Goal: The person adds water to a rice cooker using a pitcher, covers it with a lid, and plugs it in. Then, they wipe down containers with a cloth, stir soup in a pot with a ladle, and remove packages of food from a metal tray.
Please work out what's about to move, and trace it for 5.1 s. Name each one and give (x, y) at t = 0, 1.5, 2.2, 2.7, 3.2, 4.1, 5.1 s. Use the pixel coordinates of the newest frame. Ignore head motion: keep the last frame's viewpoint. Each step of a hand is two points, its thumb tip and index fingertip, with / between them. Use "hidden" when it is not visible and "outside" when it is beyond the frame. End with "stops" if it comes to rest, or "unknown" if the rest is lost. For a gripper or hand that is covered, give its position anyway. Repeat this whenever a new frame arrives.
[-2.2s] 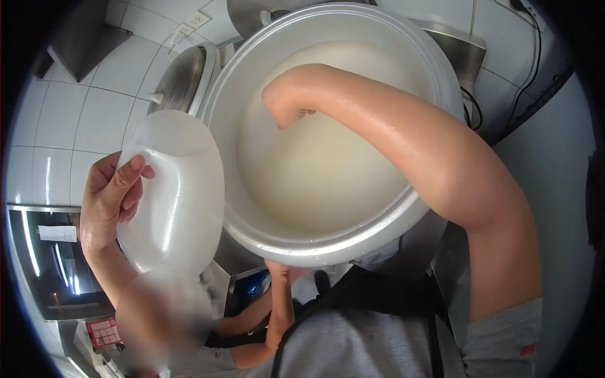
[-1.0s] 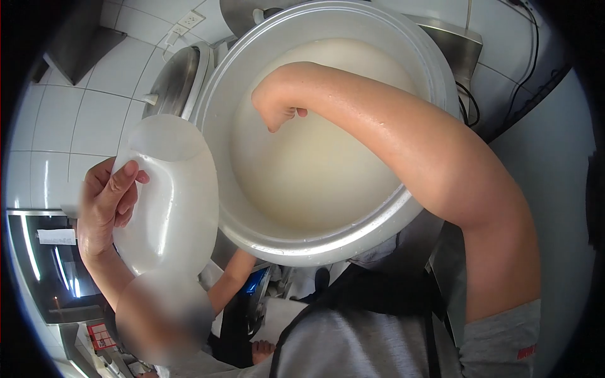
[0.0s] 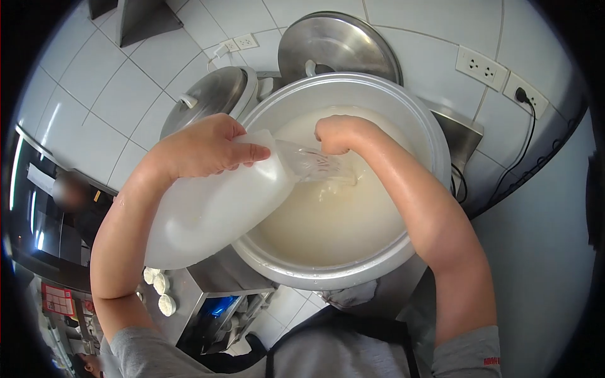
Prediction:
translucent white plastic pitcher: (222, 203) (198, 210) (208, 197) (208, 196) (207, 196) (215, 199) (212, 200)
left hand: (268, 154)/(242, 166) (187, 218)/(192, 219) (203, 207)/(206, 208) stops
right hand: (334, 149)/(329, 147) (256, 211)/(264, 214) (340, 120)/(347, 118) (274, 185)/(286, 166) (284, 226)/(278, 219) (360, 118)/(358, 112) (239, 233)/(250, 224)

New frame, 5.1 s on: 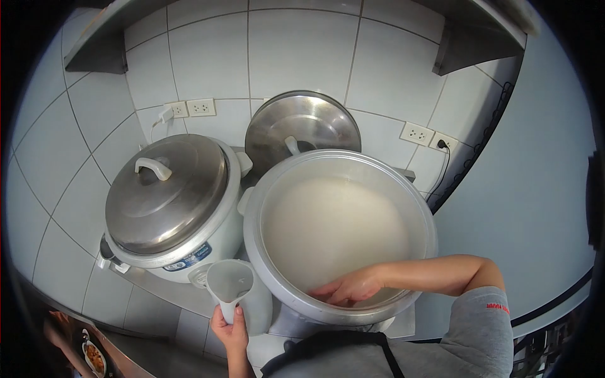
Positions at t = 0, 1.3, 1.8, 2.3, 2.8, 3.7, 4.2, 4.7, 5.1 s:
right hand: (327, 308)/(310, 301) (402, 260)/(394, 241) (328, 292)/(313, 287) (374, 236)/(364, 236) (325, 191)/(326, 189) (359, 297)/(344, 298) (308, 215)/(310, 220) (275, 208)/(296, 222) (306, 209)/(324, 224)

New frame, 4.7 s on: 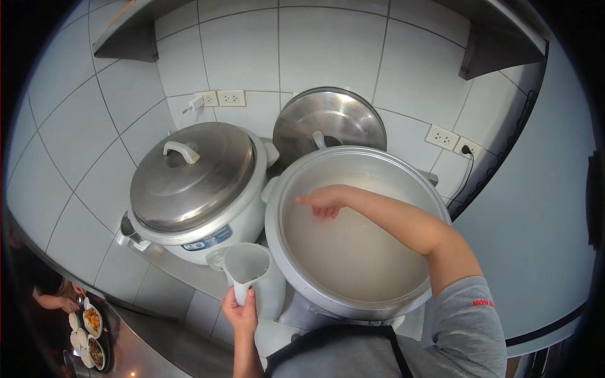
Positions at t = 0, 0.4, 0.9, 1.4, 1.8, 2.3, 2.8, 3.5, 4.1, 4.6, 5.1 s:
left hand: (249, 288)/(248, 289) (250, 289)/(250, 291) (248, 289)/(248, 290) (249, 288)/(248, 289) (248, 289)/(247, 291) (248, 288)/(248, 290) (248, 288)/(248, 290) (248, 289)/(248, 291) (249, 288)/(248, 291) (248, 288)/(247, 291) (236, 288)/(237, 290)
right hand: (297, 198)/(317, 214) (328, 201)/(344, 218) (366, 216)/(376, 233) (371, 230)/(385, 244) (318, 253)/(336, 253) (349, 224)/(361, 227) (379, 199)/(387, 205) (300, 221)/(309, 223) (341, 186)/(350, 190) (319, 242)/(322, 251) (333, 184)/(331, 185)

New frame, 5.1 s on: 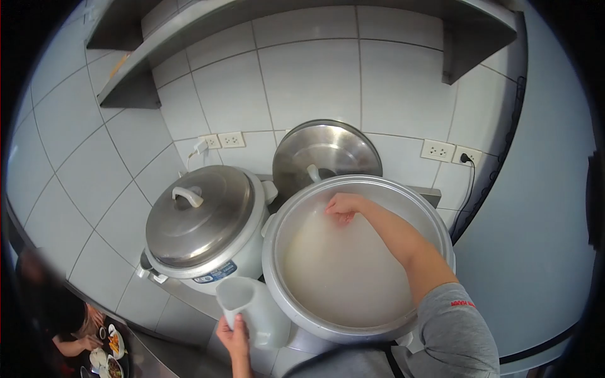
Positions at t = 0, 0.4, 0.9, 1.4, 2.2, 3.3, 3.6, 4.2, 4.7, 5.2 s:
translucent white plastic pitcher: (253, 311) (243, 306) (281, 309) (280, 294) (268, 292) (255, 308) stops
left hand: (236, 314)/(239, 317) (235, 300)/(221, 286) (333, 283)/(311, 266) (344, 271)/(325, 255) (303, 253)/(280, 244) (243, 309)/(240, 310) stops
right hand: (328, 215)/(328, 216) (332, 286)/(334, 280) (334, 281)/(337, 278) (332, 283)/(330, 279) (335, 273)/(335, 270) (339, 246)/(332, 239) (336, 296)/(332, 279) (314, 267)/(323, 270) (287, 255)/(311, 259) (308, 237)/(328, 242)

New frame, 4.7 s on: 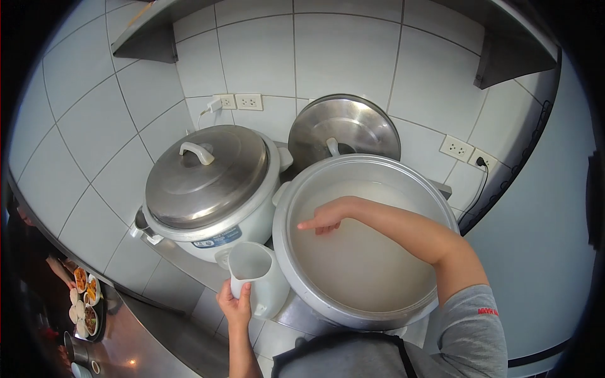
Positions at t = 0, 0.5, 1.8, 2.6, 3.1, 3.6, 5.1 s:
translucent white plastic pitcher: (259, 279) (259, 278) (261, 278) (258, 279) (273, 274) (281, 250) (253, 270)
left hand: (248, 281)/(242, 280) (247, 281)/(242, 281) (247, 281)/(243, 280) (245, 280)/(240, 276) (313, 257)/(290, 237) (357, 244)/(338, 228) (249, 279)/(244, 277)
right hand: (300, 227)/(322, 234) (325, 211)/(342, 219) (399, 247)/(408, 260) (343, 273)/(360, 272) (339, 279)/(345, 276) (344, 272)/(348, 269) (324, 150)/(328, 147)

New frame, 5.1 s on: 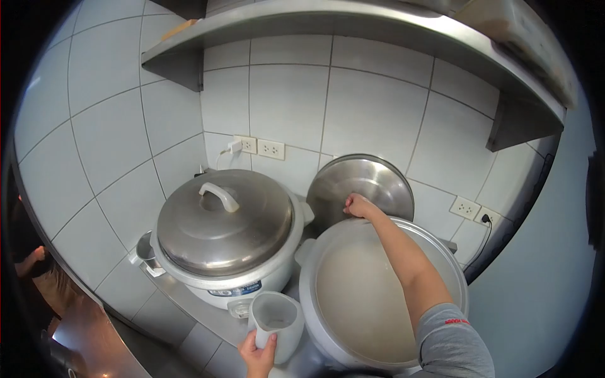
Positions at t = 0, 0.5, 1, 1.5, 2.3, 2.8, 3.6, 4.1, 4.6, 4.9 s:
translucent white plastic pitcher: (278, 325) (278, 324) (280, 324) (281, 326) (281, 324) (278, 318) (274, 307) (275, 308) (281, 308) (275, 308)
steel rice cooker lid with white handle: (359, 201) (366, 167) (404, 209) (393, 286) (385, 288) stops
black power cord with plug: hidden hidden hidden hidden hidden hidden (473, 265) (479, 234) (473, 237) (475, 229)
left hand: (274, 334)/(268, 331) (275, 332)/(269, 325) (276, 327)/(269, 321) (275, 326)/(270, 320) (266, 324)/(264, 321) unknown
right hand: (346, 209)/(350, 206) (371, 161)/(374, 160) (412, 187)/(414, 162) (390, 268)/(387, 249) (394, 267)/(392, 249) unknown

